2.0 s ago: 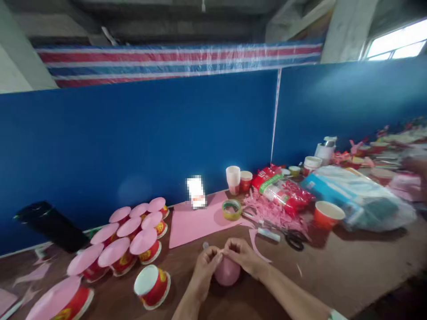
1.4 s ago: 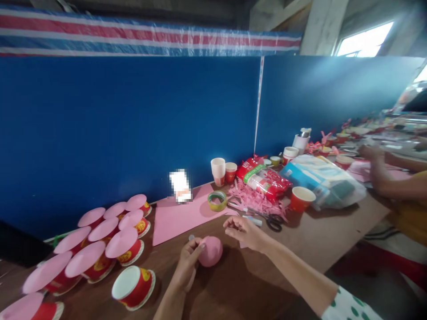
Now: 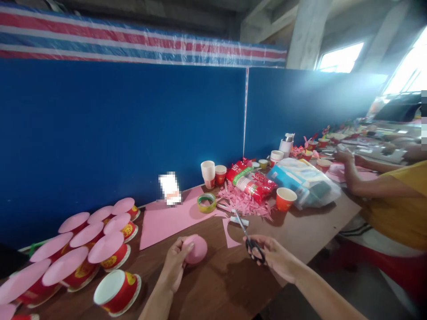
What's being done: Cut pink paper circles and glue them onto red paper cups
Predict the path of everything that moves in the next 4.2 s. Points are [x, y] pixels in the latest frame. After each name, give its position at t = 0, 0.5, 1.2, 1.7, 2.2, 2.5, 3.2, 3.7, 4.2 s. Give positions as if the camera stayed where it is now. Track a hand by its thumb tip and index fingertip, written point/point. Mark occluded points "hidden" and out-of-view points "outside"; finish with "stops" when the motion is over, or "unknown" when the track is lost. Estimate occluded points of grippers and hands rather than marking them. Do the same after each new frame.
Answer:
pink paper circle (shallow cone): [195, 249] [191, 264] [195, 280] [197, 281] [200, 282] [200, 282] [199, 282] [198, 284] [197, 286]
black-handled scissors: [249, 240] [230, 271] [222, 278] [222, 279] [224, 279] [224, 279] [224, 280] stops
left hand: [194, 241]/[194, 238] [189, 257]/[192, 247] [194, 270]/[198, 262] [198, 271]/[201, 263] [199, 271]/[202, 266] [200, 272]/[202, 268] [200, 270]/[203, 267] [200, 271]/[203, 270] [199, 274]/[202, 271]
right hand: [252, 249]/[246, 243] [226, 283]/[223, 270] [226, 298]/[217, 287] [226, 298]/[217, 287] [228, 297]/[221, 291] [227, 297]/[223, 292] [226, 298]/[221, 292] [226, 297]/[224, 295] [227, 297]/[226, 296]

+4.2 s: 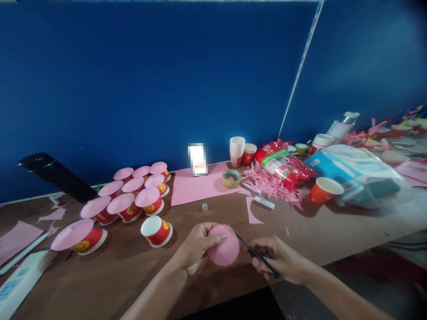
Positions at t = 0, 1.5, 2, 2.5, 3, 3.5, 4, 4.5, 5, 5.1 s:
pink paper circle (shallow cone): [223, 245] [221, 251] [220, 252] [214, 243] [207, 243] [209, 247] [207, 244] [187, 221] [185, 225] [185, 225]
black-handled scissors: [252, 252] [258, 258] [258, 258] [247, 237] [246, 230] [248, 237] stops
left hand: [226, 237]/[228, 235] [227, 242]/[227, 240] [227, 244]/[226, 241] [215, 238]/[214, 234] [205, 239]/[204, 230] [206, 239]/[205, 235] [187, 250]/[183, 239] [157, 240]/[138, 227] [154, 254]/[134, 238] [153, 254]/[132, 237]
right hand: [251, 262]/[248, 261] [257, 269]/[253, 268] [257, 267]/[252, 265] [261, 247]/[252, 239] [262, 236]/[255, 227] [238, 248]/[231, 224] [213, 251]/[210, 240] [191, 228]/[189, 212] [243, 208]/[240, 200] [257, 204]/[254, 197]

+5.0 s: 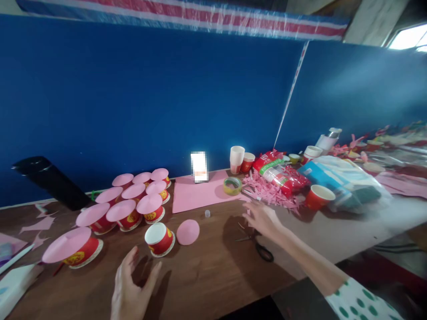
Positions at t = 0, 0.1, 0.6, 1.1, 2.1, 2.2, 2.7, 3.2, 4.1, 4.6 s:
upside-down red paper cup: [159, 238] [159, 238] [160, 235] [168, 245] [221, 219] stops
white glue stick: [265, 208] [265, 208] [257, 214] [260, 236] [232, 201] [233, 200] [239, 202] stops
left hand: [157, 263]/[136, 247] [157, 263]/[134, 246] [167, 239]/[149, 229] [175, 253]/[158, 236] [227, 221]/[218, 207] [230, 221]/[217, 207] [224, 221]/[215, 208] [227, 223]/[218, 209] [230, 226]/[217, 208] [230, 225]/[218, 209]
right hand: [246, 214]/[243, 206] [259, 210]/[256, 203] [262, 217]/[257, 211] [268, 236]/[260, 231] [235, 203]/[231, 199] [236, 202]/[233, 197] [239, 199]/[238, 200] [240, 198]/[239, 203] [242, 198]/[242, 205] [239, 201]/[238, 204]

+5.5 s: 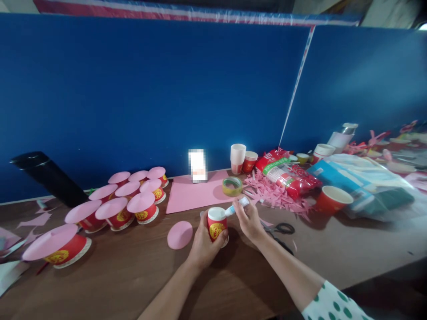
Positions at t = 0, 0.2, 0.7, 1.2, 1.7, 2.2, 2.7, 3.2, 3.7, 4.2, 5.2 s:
white glue stick: [237, 206] [237, 207] [242, 202] [237, 206] [237, 206] [241, 203] [238, 205] [244, 201] [241, 204] [240, 208] [238, 211]
right hand: [236, 201]/[235, 207] [236, 202]/[237, 208] [241, 197]/[240, 203] [236, 204]/[234, 205] [235, 204]/[233, 207] [240, 200]/[240, 208] [236, 203]/[234, 206] [243, 197]/[246, 207] [239, 201]/[238, 204] [236, 206]/[236, 211] [234, 213]/[233, 212]

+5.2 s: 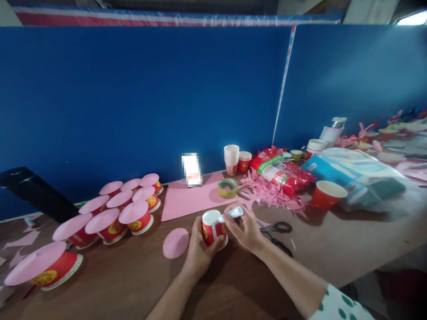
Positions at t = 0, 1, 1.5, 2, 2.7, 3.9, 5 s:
white glue stick: [232, 214] [237, 203] [234, 203] [232, 205] [229, 209] [230, 209] [232, 213]
right hand: [228, 217]/[227, 216] [234, 199]/[239, 207] [233, 202]/[234, 204] [231, 202]/[233, 208] [227, 208]/[227, 211] [228, 210]/[226, 211] [230, 214]/[228, 215]

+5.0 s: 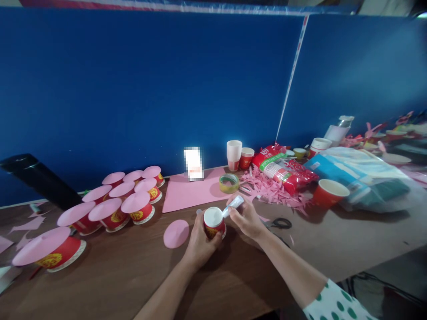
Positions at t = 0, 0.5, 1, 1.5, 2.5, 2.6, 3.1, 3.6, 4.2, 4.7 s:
upside-down red paper cup: [214, 223] [214, 223] [214, 222] [214, 223] [214, 222] [214, 223] [214, 223] [213, 223] [220, 230] [142, 254]
white glue stick: [233, 206] [235, 205] [234, 212] [235, 212] [235, 215] [236, 215] [235, 219] [239, 214] [228, 207] [231, 208]
left hand: [217, 232]/[213, 213] [219, 231]/[212, 212] [222, 228]/[213, 214] [222, 229]/[212, 215] [223, 230]/[210, 214] [223, 231]/[209, 214] [224, 229]/[208, 214] [223, 230]/[208, 214] [225, 240]/[219, 219] [146, 261]/[133, 239]
right hand: [231, 208]/[229, 208] [232, 203]/[234, 204] [229, 211]/[233, 212] [229, 212]/[234, 213] [229, 213]/[234, 214] [230, 213]/[234, 215] [228, 215]/[235, 219] [233, 209]/[238, 214] [229, 207]/[228, 204] [211, 224]/[208, 210]

